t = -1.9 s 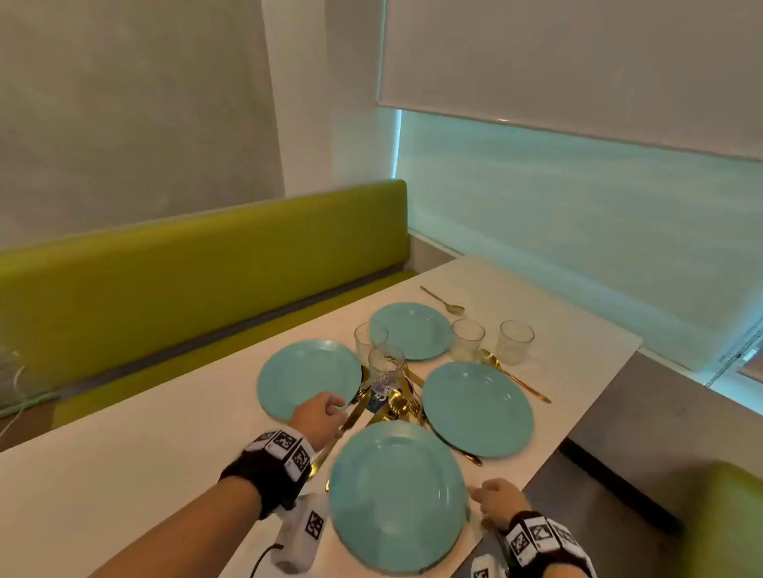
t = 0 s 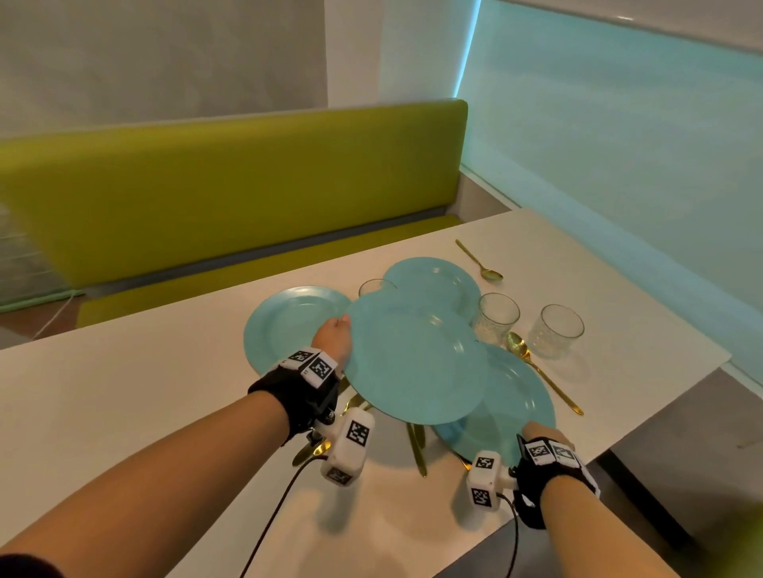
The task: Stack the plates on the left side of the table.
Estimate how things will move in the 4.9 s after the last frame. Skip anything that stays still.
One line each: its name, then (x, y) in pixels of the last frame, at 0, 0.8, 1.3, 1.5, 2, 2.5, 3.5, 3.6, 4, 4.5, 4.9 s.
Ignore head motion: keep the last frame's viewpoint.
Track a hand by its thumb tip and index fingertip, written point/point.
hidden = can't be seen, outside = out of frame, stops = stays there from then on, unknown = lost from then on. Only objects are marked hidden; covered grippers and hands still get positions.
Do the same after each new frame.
teal plate: (415, 355) (403, 381) (367, 356) (348, 339) (373, 294) (346, 294) (309, 290) (306, 286) (289, 283) (287, 289) (267, 306)
teal plate: (503, 408) (478, 433) (395, 405) (361, 355) (364, 294) (337, 294) hidden hidden hidden hidden hidden
teal plate: (294, 328) (294, 328) (294, 328) (294, 328) (297, 338) (272, 330) hidden hidden hidden hidden hidden
teal plate: (433, 286) (433, 286) (433, 286) (433, 286) (433, 286) (433, 286) (433, 286) (433, 286) (433, 286) (431, 272) (351, 221)
left hand: (345, 315)/(359, 330) (305, 343)/(321, 351) (257, 331)/(270, 337) (254, 320)/(270, 321) (257, 348)/(258, 353) (221, 310)/(226, 324) (231, 264)/(238, 272) (232, 263)/(235, 271) (218, 269)/(217, 278) (213, 275)/(225, 286) (169, 293)/(202, 302)
right hand: (526, 432)/(535, 435) (518, 429)/(501, 435) (443, 369)/(419, 374) (389, 331)/(381, 335) (413, 277)/(410, 272) (384, 274)/(379, 274) (360, 290)/(361, 283) (393, 278)/(393, 279) (445, 320)/(447, 323) (452, 292)/(450, 299) (402, 259)/(390, 260)

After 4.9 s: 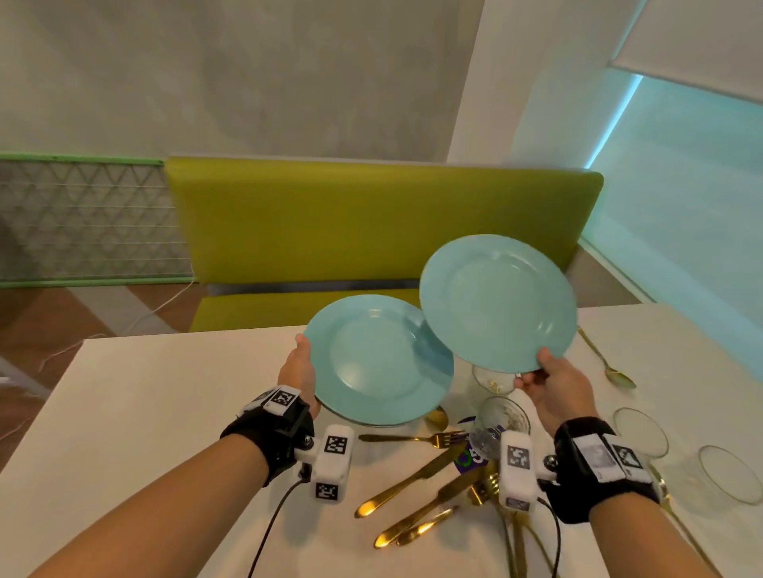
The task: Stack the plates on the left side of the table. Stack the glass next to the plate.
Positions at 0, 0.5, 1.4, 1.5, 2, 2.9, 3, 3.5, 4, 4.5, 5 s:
teal plate: (378, 359) (215, 419) hidden hidden hidden hidden hidden hidden hidden hidden hidden
teal plate: (498, 303) (297, 400) (215, 454) (216, 450) (192, 409) (188, 396) stops
clear drinking glass: (498, 425) (498, 425) (498, 425) (498, 425) (498, 425) (498, 425) (498, 425) (498, 425) (498, 426) (507, 422) (535, 414)
left hand: (303, 331)/(325, 345) (174, 391)/(213, 404) (118, 460)/(132, 461) (117, 459)/(129, 462) (113, 417)/(105, 430) (101, 409)/(75, 416) (100, 402)/(75, 396) (328, 366)/(335, 357) (444, 390)/(437, 370) (496, 406)/(472, 356) (499, 402)/(479, 358)
right hand: (541, 352)/(529, 351) (366, 413)/(353, 424) (255, 475)/(277, 442) (257, 467)/(273, 437) (226, 415)/(261, 399) (208, 403)/(254, 388) (222, 404)/(263, 388) (456, 457)/(452, 451) (473, 463)/(513, 434) (480, 441)/(513, 417) (502, 434)/(539, 409)

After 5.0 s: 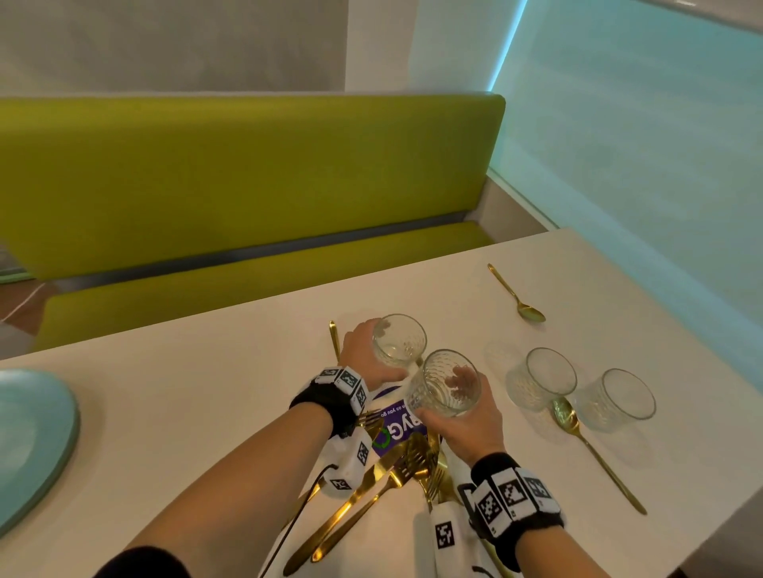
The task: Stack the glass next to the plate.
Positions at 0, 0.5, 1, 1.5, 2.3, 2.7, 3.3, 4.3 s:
clear drinking glass: (397, 342) (217, 374) outside outside outside stops
clear drinking glass: (445, 385) (297, 422) outside outside outside stops
left hand: (410, 372)/(387, 324) (237, 413)/(194, 358) outside outside outside outside (479, 405)/(458, 357) (542, 405)/(512, 355)
right hand: (414, 411)/(451, 373) (267, 467)/(312, 400) outside/(67, 537) outside outside/(16, 530) (173, 526)/(220, 455) (573, 456)/(605, 447) (584, 409)/(622, 393)

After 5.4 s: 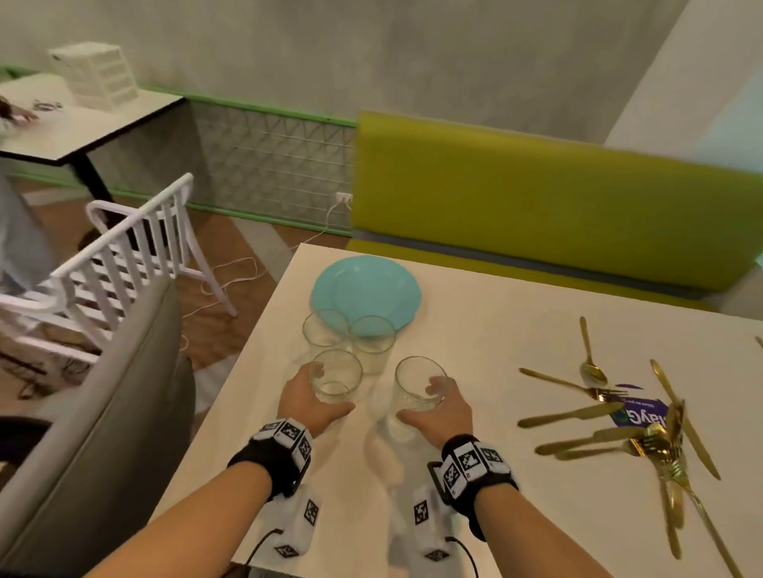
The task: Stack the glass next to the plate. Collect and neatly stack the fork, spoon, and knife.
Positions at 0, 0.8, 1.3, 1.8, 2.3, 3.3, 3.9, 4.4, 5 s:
clear drinking glass: (336, 377) (317, 372) (317, 369) (317, 369) (317, 369) (317, 369) hidden hidden hidden
clear drinking glass: (418, 385) (368, 384) (362, 380) stops
gold fork: (570, 384) (570, 384) (570, 384) (570, 384) (592, 393) (625, 384) (628, 380) (613, 371) (633, 371)
gold fork: (602, 452) (602, 452) (602, 452) (602, 452) (611, 450) (660, 395) hidden hidden hidden
gold fork: hidden hidden hidden hidden hidden hidden (684, 466) (682, 471) (705, 378)
left hand: (352, 405)/(322, 369) (340, 401)/(287, 349) (451, 370)/(432, 323) (579, 389)/(575, 368) (574, 381)/(568, 384) (610, 404)/(611, 404) (617, 388)/(625, 393) (606, 376)/(610, 382) (637, 382)/(632, 388)
right hand: (400, 414)/(427, 383) (354, 418)/(384, 371) (488, 414)/(507, 389) (692, 469)/(697, 465) (666, 455)/(668, 461) (632, 405)/(639, 424) (688, 413)/(685, 426) (682, 444)/(678, 443) (695, 385)/(693, 382)

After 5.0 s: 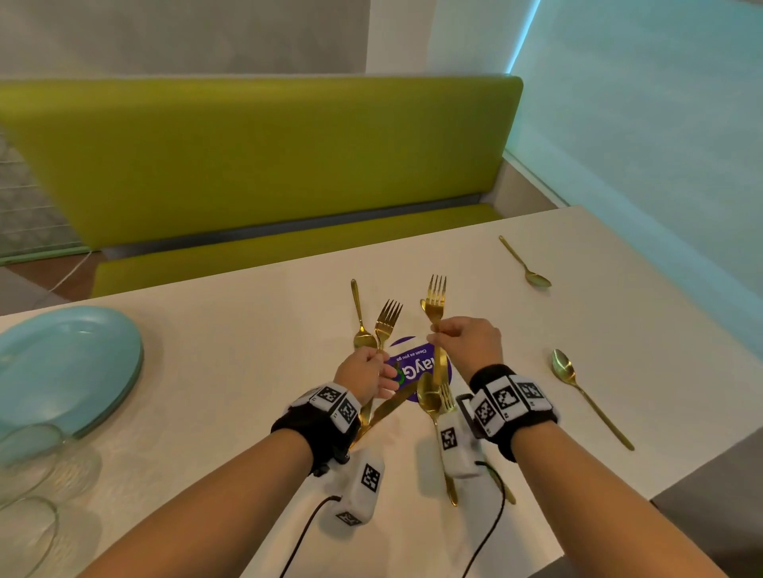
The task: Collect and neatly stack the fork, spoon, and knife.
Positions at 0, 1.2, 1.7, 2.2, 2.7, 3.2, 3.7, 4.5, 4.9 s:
gold fork: (380, 340) (392, 349) (417, 362) (398, 355) (395, 348) (421, 324) (414, 315) (367, 341) (350, 358)
gold fork: (436, 322) (401, 345) (427, 359) hidden hidden hidden hidden hidden hidden
gold fork: (495, 477) hidden hidden (462, 425) (470, 390) (436, 314) (425, 295) hidden hidden
gold spoon: (434, 411) (434, 411) (434, 411) (434, 411) (434, 411) (434, 411) (434, 411) (428, 420) (397, 386)
left hand: (383, 352)/(387, 355) (385, 382)/(395, 380) (404, 392)/(410, 386) (392, 375)/(394, 377) (398, 358)/(403, 363) (426, 328)/(436, 330) (415, 315)/(424, 316) (368, 345)/(379, 351) (354, 368)/(362, 370)
right hand: (429, 334)/(432, 327) (387, 373)/(393, 377) (411, 378)/(412, 396) (466, 408)/(480, 419) (465, 398)/(480, 410) (432, 332)/(430, 337) (428, 313)/(432, 318) (424, 429)/(439, 429) (397, 385)/(400, 401)

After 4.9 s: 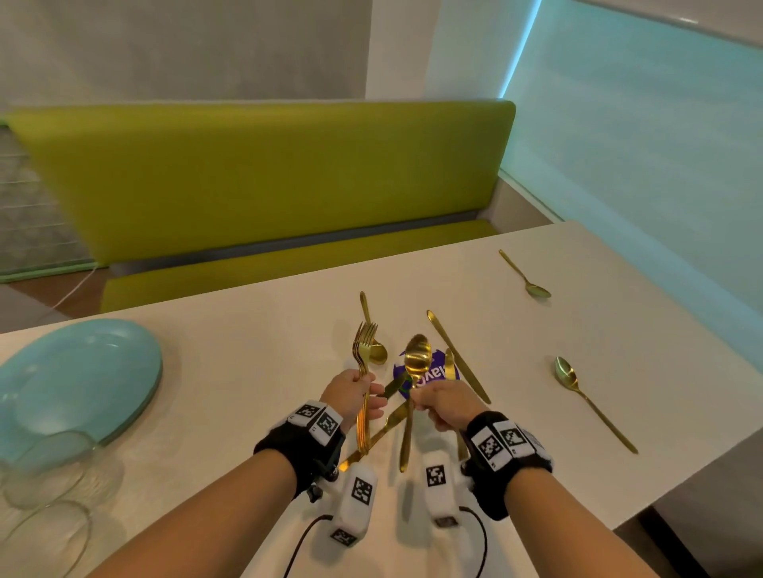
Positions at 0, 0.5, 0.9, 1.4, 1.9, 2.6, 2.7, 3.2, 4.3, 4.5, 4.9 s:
gold fork: (362, 367) (358, 368) (320, 357) (293, 353) (326, 336) (409, 390) (416, 376) (396, 316) (397, 307) (390, 318) (382, 409)
gold spoon: (412, 391) (368, 366) (322, 342) (292, 338) (331, 323) (373, 310) (378, 309) (402, 301) (405, 292) (397, 301) hidden
gold spoon: (368, 324) (368, 324) (368, 324) (362, 318) (371, 356) (431, 344) (432, 338) hidden hidden hidden hidden
gold spoon: (525, 278) (525, 278) (525, 278) (525, 278) (525, 278) (525, 278) (525, 278) (514, 264) (467, 295) (448, 331) (391, 394)
left hand: (369, 375)/(377, 378) (369, 382)/(375, 376) (323, 364)/(332, 354) (297, 359)/(303, 348) (331, 346)/(334, 339) (430, 362)/(437, 362) (431, 353)/(435, 351) (402, 322)/(403, 317) (405, 313)/(405, 309) (400, 329)/(397, 320) (392, 438)/(396, 425)
right hand: (411, 391)/(414, 406) (369, 368)/(371, 383) (380, 330)/(388, 339) (373, 334)/(378, 339) (380, 341)/(376, 340) (443, 377)/(440, 370) (428, 343)/(429, 343) (517, 284)/(523, 284) (482, 285)/(476, 289) (451, 330)/(445, 319) (414, 440)/(414, 432)

